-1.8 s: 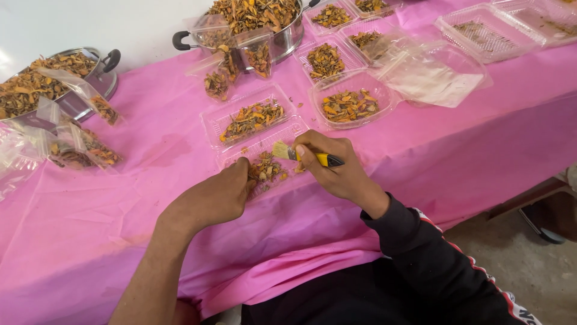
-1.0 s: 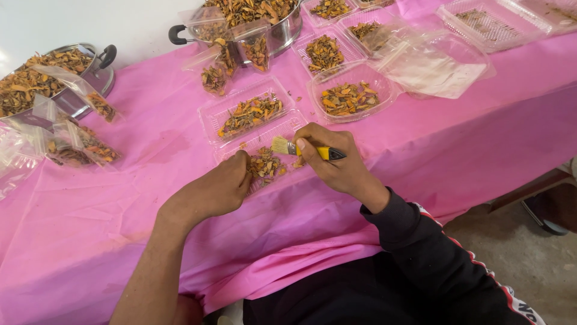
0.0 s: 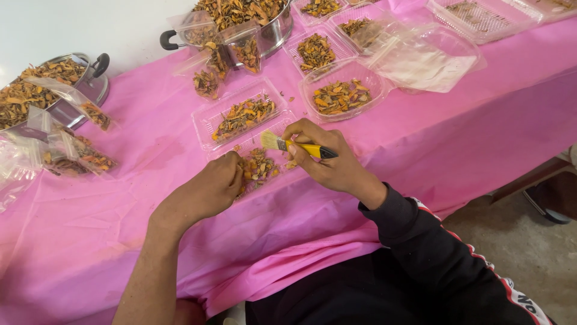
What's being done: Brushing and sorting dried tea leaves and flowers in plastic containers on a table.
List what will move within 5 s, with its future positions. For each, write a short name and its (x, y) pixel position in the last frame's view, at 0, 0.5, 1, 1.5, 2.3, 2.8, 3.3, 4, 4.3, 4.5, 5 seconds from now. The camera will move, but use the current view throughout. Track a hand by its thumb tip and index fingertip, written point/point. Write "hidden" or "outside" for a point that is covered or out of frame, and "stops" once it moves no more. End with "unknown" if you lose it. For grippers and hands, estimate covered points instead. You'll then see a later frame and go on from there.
yellow-handled paintbrush: (298, 146) (299, 148) (287, 157) (295, 146) (294, 148) (295, 147) (295, 139) (283, 162) (277, 169) (286, 145) (293, 154)
small dried orange-brown piece: hidden hidden hidden hidden hidden hidden (239, 152) (230, 144) (227, 134) (231, 134) (232, 136)
left hand: (237, 175)/(233, 176) (242, 174)/(243, 168) (244, 180)/(250, 156) (236, 175)/(241, 153) (241, 183)/(242, 170) (237, 182)/(242, 171) (240, 160)/(238, 161) (232, 148)/(240, 145) (225, 140)/(232, 139) (231, 139)/(237, 140) (235, 142)/(242, 141)
right hand: (292, 144)/(282, 140) (292, 145)/(285, 141) (284, 157)/(276, 154) (288, 145)/(280, 140) (289, 145)/(282, 142) (289, 145)/(282, 141) (297, 138)/(284, 132) (290, 160)/(275, 154) (282, 162)/(269, 159) (292, 152)/(276, 142) (299, 154)/(284, 145)

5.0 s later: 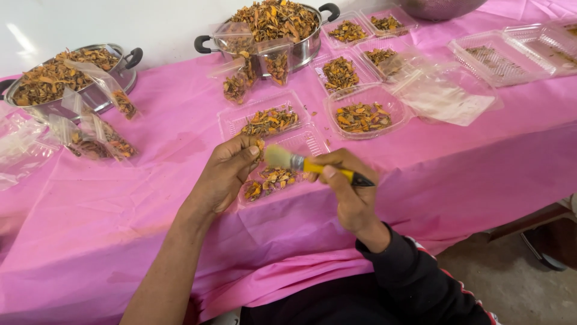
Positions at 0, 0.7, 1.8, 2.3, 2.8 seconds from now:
yellow-handled paintbrush: (318, 168) (316, 162) (313, 173) (324, 160) (279, 157)
small dried orange-brown piece: (260, 144) (262, 158) (342, 106) hidden hidden
left hand: (262, 150)/(268, 149) (263, 167)/(261, 163) (341, 105)/(346, 107) (288, 132)/(280, 117) (237, 183)/(236, 173)
right hand: (324, 168)/(310, 159) (317, 168)/(304, 159) (312, 170)/(300, 167) (324, 155)/(312, 152) (267, 158)/(285, 164)

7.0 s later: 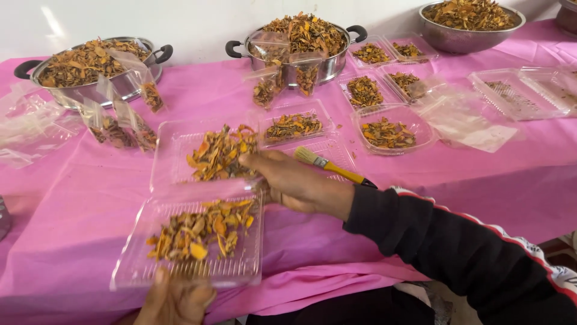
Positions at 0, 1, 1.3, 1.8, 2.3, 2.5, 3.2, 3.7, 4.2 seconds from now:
yellow-handled paintbrush: (335, 168) (335, 168) (335, 168) (335, 168) (335, 168) (335, 168) (335, 168) (335, 168) (359, 168)
open clear clamshell container of dried leaves: (200, 199) (205, 146) (210, 147) (212, 146) (216, 138) stops
left hand: (163, 271)/(210, 292) (183, 175)/(200, 194) (185, 178)/(187, 188) (195, 183)/(198, 185) (201, 180)/(211, 187) (255, 199)/(255, 188) (282, 196)/(268, 190) (284, 185)/(280, 186) (290, 175)/(284, 176)
right hand: (242, 158)/(242, 166) (229, 125)/(239, 122) (242, 129)/(255, 126) (269, 162)/(252, 160) (338, 317)/(329, 320) (342, 256)/(342, 260) (383, 185)/(378, 183) (379, 185)/(374, 169) (374, 174)/(372, 172)

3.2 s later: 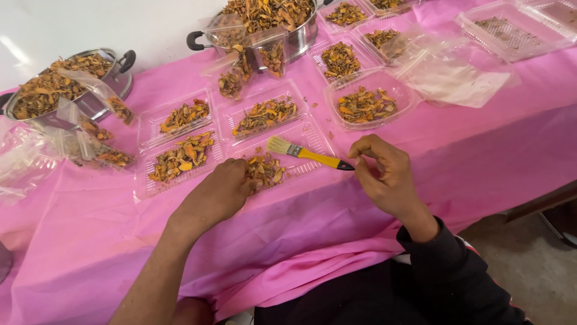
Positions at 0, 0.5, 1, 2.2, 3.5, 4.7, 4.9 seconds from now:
yellow-handled paintbrush: (310, 155) (310, 155) (323, 146) (304, 164) (309, 170) (345, 147) (363, 147)
left hand: (256, 186)/(244, 182) (254, 175)/(253, 176) (260, 164)/(256, 165) (261, 165)/(259, 166) (258, 154)/(258, 159) (297, 98)/(304, 90) (259, 166)/(269, 153)
right hand: (357, 159)/(350, 158) (351, 160)/(342, 144) (340, 150)/(337, 148) (338, 166)/(323, 166) (337, 164)/(323, 166) (366, 158)/(361, 147) (377, 154)/(374, 145)

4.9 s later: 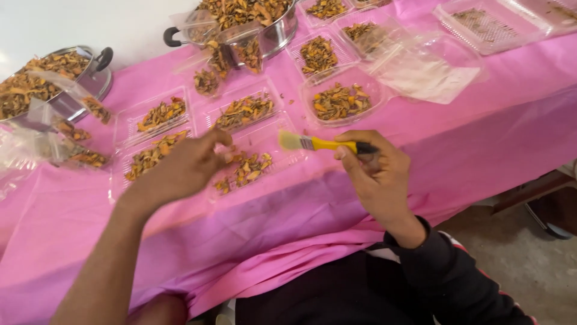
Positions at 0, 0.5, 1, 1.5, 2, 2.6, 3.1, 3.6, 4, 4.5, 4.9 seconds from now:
yellow-handled paintbrush: (327, 144) (271, 165) (285, 159) (288, 161) (286, 164) (269, 166) (278, 155) (275, 175) (277, 176) (309, 156) (251, 177)
small dried pale yellow piece: hidden hidden hidden hidden hidden hidden (224, 152) (217, 147) (263, 95) hidden hidden
left hand: (229, 164)/(239, 151) (264, 170)/(251, 152) (232, 183)/(237, 168) (235, 167)/(239, 153) (224, 183)/(231, 170) (232, 166)/(230, 165) (225, 158)/(230, 159) (220, 151)/(225, 157) (270, 103)/(271, 110) (259, 106)/(270, 99) (205, 173)/(208, 161)
right hand: (341, 151)/(339, 142) (278, 171)/(274, 164) (297, 162)/(292, 154) (302, 166)/(296, 157) (301, 168)/(297, 160) (289, 176)/(281, 167) (299, 164)/(290, 152) (294, 179)/(284, 172) (293, 184)/(284, 175) (321, 161)/(316, 153) (257, 183)/(250, 177)

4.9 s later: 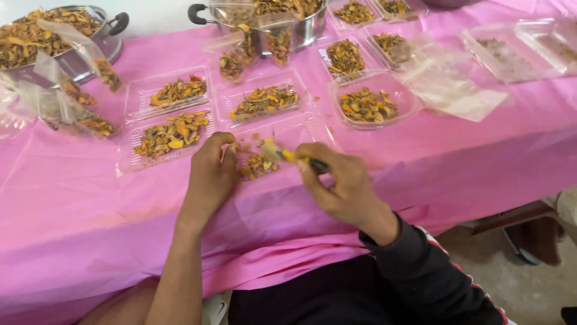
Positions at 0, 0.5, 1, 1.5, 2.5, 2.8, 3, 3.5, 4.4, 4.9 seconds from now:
yellow-handled paintbrush: (294, 158) (253, 131) (303, 134) (290, 142) (303, 128) (302, 130) (301, 132) (312, 142) (317, 143) (336, 132)
left hand: (230, 150)/(234, 138) (224, 150)/(226, 132) (224, 152)/(230, 137) (226, 152)/(233, 141) (241, 172)/(244, 156) (237, 175)/(239, 164) (231, 170)/(239, 162) (257, 150)/(256, 140) (258, 152)/(259, 142) (254, 140)/(259, 136)
right hand: (299, 164)/(293, 157) (262, 137)/(250, 133) (306, 138)/(297, 132) (283, 143)/(279, 143) (310, 112)/(305, 117) (311, 114)/(305, 120) (308, 116)/(304, 122) (324, 144)/(313, 138) (331, 142)/(319, 139) (352, 130)/(340, 125)

